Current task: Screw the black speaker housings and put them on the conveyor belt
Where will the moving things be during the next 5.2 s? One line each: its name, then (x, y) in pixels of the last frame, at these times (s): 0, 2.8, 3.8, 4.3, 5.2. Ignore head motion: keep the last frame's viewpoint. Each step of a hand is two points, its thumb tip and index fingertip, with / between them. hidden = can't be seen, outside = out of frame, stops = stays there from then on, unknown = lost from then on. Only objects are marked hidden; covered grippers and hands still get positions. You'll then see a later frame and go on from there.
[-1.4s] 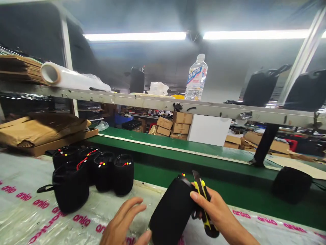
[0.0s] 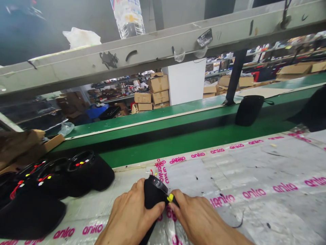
black speaker housing: (154, 201) (146, 194) (154, 196) (155, 198) (153, 194)
yellow and black utility knife: (172, 199) (161, 186) (178, 181) (173, 192) (169, 190)
left hand: (157, 201)/(149, 192) (148, 195)/(145, 190) (152, 209)/(145, 176) (153, 208)/(145, 179) (152, 203)/(148, 170)
right hand: (174, 203)/(175, 206) (172, 191)/(166, 191) (175, 186)/(176, 189) (175, 198)/(176, 200) (171, 196)/(172, 194)

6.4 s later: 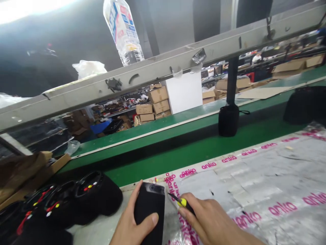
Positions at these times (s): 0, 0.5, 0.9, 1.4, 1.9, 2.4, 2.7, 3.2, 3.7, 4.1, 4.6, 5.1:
black speaker housing: (151, 212) (162, 213) (163, 213) (162, 217) (153, 215) (138, 227) (137, 228) (136, 229) (136, 229) (137, 226) (139, 223) (137, 226)
yellow and black utility knife: (185, 203) (180, 207) (180, 208) (181, 209) (172, 199) (153, 208) (155, 210) (154, 212) (155, 212) (156, 213) (156, 213) (157, 210)
left hand: (152, 208)/(140, 182) (161, 217)/(152, 186) (162, 214)/(151, 186) (164, 204)/(146, 181) (158, 199)/(136, 171) (141, 210)/(124, 188) (140, 210)/(121, 189) (142, 210)/(121, 189) (141, 210)/(121, 190) (142, 212)/(121, 191) (145, 212)/(123, 191) (135, 207)/(118, 189)
right hand: (183, 207)/(183, 209) (183, 212)/(182, 214) (183, 214)/(182, 215) (184, 215)/(183, 215) (173, 206)/(171, 205) (172, 215)/(156, 210) (163, 213)/(157, 211) (162, 216)/(156, 215) (161, 216)/(157, 215) (168, 217)/(159, 211) (168, 218)/(159, 211) (159, 213)/(157, 211)

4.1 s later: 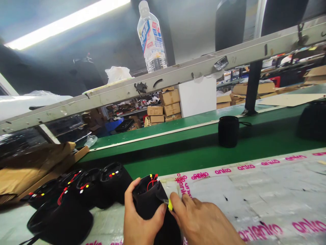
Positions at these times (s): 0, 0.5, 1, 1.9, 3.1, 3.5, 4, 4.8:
black speaker housing: (154, 212) (156, 210) (154, 212) (155, 213) (155, 212) (154, 210) (155, 215) (158, 219)
left hand: (159, 201)/(140, 181) (163, 201)/(142, 181) (154, 195)/(137, 179) (161, 199)/(141, 180) (164, 201)/(143, 182) (166, 199)/(143, 180) (159, 199)/(143, 177) (164, 205)/(145, 177)
right hand: (182, 210)/(174, 203) (183, 211)/(174, 204) (176, 203)/(173, 202) (174, 210)/(171, 205) (180, 213)/(176, 209) (178, 212)/(177, 210) (185, 209)/(175, 205) (197, 204)/(177, 194)

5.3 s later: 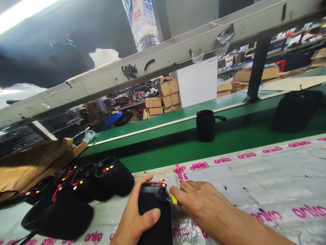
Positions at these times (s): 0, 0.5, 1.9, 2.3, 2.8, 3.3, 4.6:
black speaker housing: (155, 214) (158, 216) (100, 235) (87, 218) (90, 216) stops
black speaker housing: (206, 126) (206, 126) (206, 126) (206, 126) (190, 132) (182, 171) (161, 217)
yellow and black utility knife: (174, 199) (177, 197) hidden hidden hidden (209, 156) (183, 202)
left hand: (158, 208)/(151, 178) (154, 202)/(156, 177) (101, 224)/(69, 230) (99, 202)/(42, 226) unknown
right hand: (193, 202)/(175, 199) (177, 205)/(175, 201) unknown

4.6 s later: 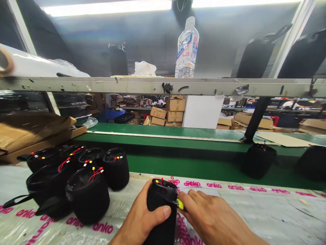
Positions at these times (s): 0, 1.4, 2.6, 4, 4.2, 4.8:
black speaker housing: (162, 211) (159, 207) (159, 205) (152, 205) stops
yellow and black utility knife: (181, 205) (179, 204) (181, 203) (182, 192) (178, 199) (177, 198)
left hand: (171, 207)/(167, 184) (171, 205)/(165, 183) (173, 206)/(164, 182) (161, 198)/(160, 179) stops
right hand: (187, 208)/(180, 203) (178, 210)/(179, 208) (202, 211)/(185, 208) (176, 196)/(174, 192) (177, 204)/(177, 203) (175, 200)/(176, 201)

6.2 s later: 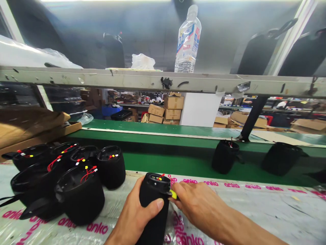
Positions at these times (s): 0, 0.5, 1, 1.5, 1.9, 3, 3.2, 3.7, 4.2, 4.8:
left hand: (162, 196)/(156, 177) (159, 197)/(148, 173) (159, 201)/(151, 174) (159, 202)/(151, 175) (159, 201)/(150, 175) (154, 196)/(150, 175) (154, 197)/(150, 176) (157, 200)/(151, 175) (157, 202)/(152, 176) (161, 200)/(149, 175)
right hand: (173, 197)/(176, 196) (169, 200)/(171, 199) (167, 199)/(171, 200) (169, 198)/(173, 201) (176, 203)/(175, 202) (168, 199)/(171, 200) (167, 200)/(171, 201) (174, 200)/(174, 201) (171, 200)/(173, 202) (187, 203)/(178, 203)

